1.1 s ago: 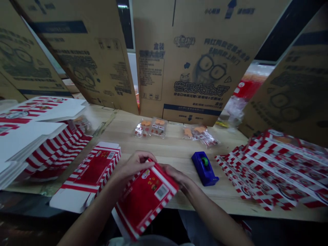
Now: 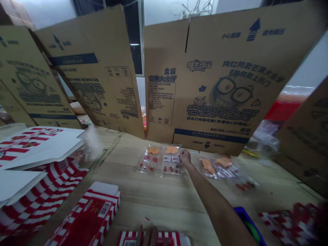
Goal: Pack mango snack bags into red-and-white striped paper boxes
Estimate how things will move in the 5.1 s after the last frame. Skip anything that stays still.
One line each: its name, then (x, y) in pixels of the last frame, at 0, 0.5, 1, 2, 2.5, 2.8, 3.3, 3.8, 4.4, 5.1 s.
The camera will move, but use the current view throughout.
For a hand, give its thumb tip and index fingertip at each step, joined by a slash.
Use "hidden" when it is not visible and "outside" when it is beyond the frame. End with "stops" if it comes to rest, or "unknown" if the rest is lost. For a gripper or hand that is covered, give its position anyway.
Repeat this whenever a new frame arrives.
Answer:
clear mango snack bag: (172, 161) (202, 229) outside outside outside hidden hidden hidden hidden hidden
right hand: (179, 150)/(180, 153) (202, 194)/(194, 180) (197, 242)/(183, 232) (187, 245)/outside outside/(216, 227) outside/(190, 243) outside outside outside outside

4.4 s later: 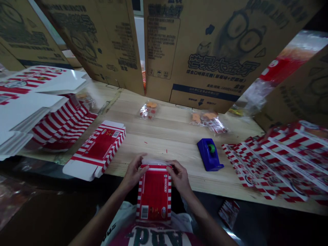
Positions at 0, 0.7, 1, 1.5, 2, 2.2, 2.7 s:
red-and-white striped paper box: (155, 192) (153, 196) (153, 198) (159, 197) (160, 197) (160, 196) (164, 198)
left hand: (148, 166)/(147, 160) (144, 167)/(145, 168) (146, 171)/(146, 172) (154, 168)/(154, 167) (157, 171)/(153, 169) (159, 170)/(154, 168) (165, 172)/(161, 171)
right hand: (168, 167)/(166, 164) (164, 166)/(165, 169) (165, 171)/(165, 172) (214, 163)/(214, 160) (223, 166)/(221, 168) (223, 173)/(221, 175) (190, 173)/(191, 178)

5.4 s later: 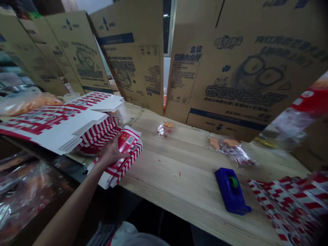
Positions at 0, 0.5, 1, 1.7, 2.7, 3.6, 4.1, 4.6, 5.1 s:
red-and-white striped paper box: (119, 150) (168, 170) (177, 179) (167, 208) (166, 218) (167, 212) (168, 218) (169, 219) (169, 221)
left hand: (130, 153)/(119, 135) (165, 180)/(158, 151) (164, 178)/(163, 177) (163, 182)/(163, 168) (166, 179)/(166, 180) (164, 169)/(155, 176) (165, 182)/(164, 182) (165, 179)/(165, 183) (165, 184)/(164, 186)

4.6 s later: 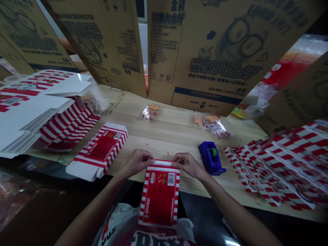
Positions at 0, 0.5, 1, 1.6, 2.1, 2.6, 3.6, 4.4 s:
red-and-white striped paper box: (160, 195) (160, 197) (161, 192) (164, 189) (148, 190) (145, 193) (147, 163) (149, 168)
clear mango snack bag: (201, 122) (201, 122) (201, 122) (201, 122) (201, 122) (201, 122) hidden (180, 136)
left hand: (154, 161)/(154, 164) (154, 166)/(153, 168) (154, 165)/(154, 161) (156, 173)/(159, 169) (163, 159)/(160, 160) (168, 163)/(163, 163) (131, 155)/(128, 152) (149, 186)/(159, 157)
right hand: (171, 165)/(173, 166) (172, 169)/(172, 170) (195, 171)/(197, 160) (219, 164)/(219, 167) (223, 177)/(222, 179) (181, 175)/(184, 180) unknown

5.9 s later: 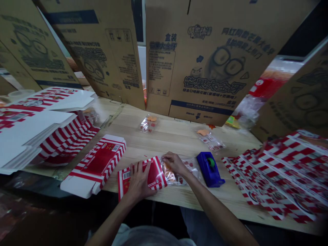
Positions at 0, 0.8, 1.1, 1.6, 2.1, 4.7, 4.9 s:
left hand: (153, 188)/(149, 163) (154, 189)/(150, 163) (155, 190)/(150, 163) (154, 190)/(151, 164) (155, 195)/(151, 165) (152, 195)/(150, 165) (153, 187)/(148, 159)
right hand: (163, 159)/(160, 160) (163, 161)/(159, 159) (163, 161)/(159, 161) (162, 162)/(158, 163) (177, 159)/(175, 155) unknown

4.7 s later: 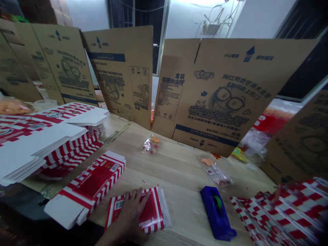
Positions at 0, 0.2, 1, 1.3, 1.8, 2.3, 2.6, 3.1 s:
red-and-white striped paper box: (137, 212) (139, 207) outside outside outside outside outside outside
left hand: (144, 239)/(148, 194) (147, 226)/(146, 187) (150, 230)/(152, 206) (151, 231)/(151, 200) (155, 237)/(153, 223) (152, 230)/(152, 219) (149, 217)/(146, 213) (151, 221)/(150, 222)

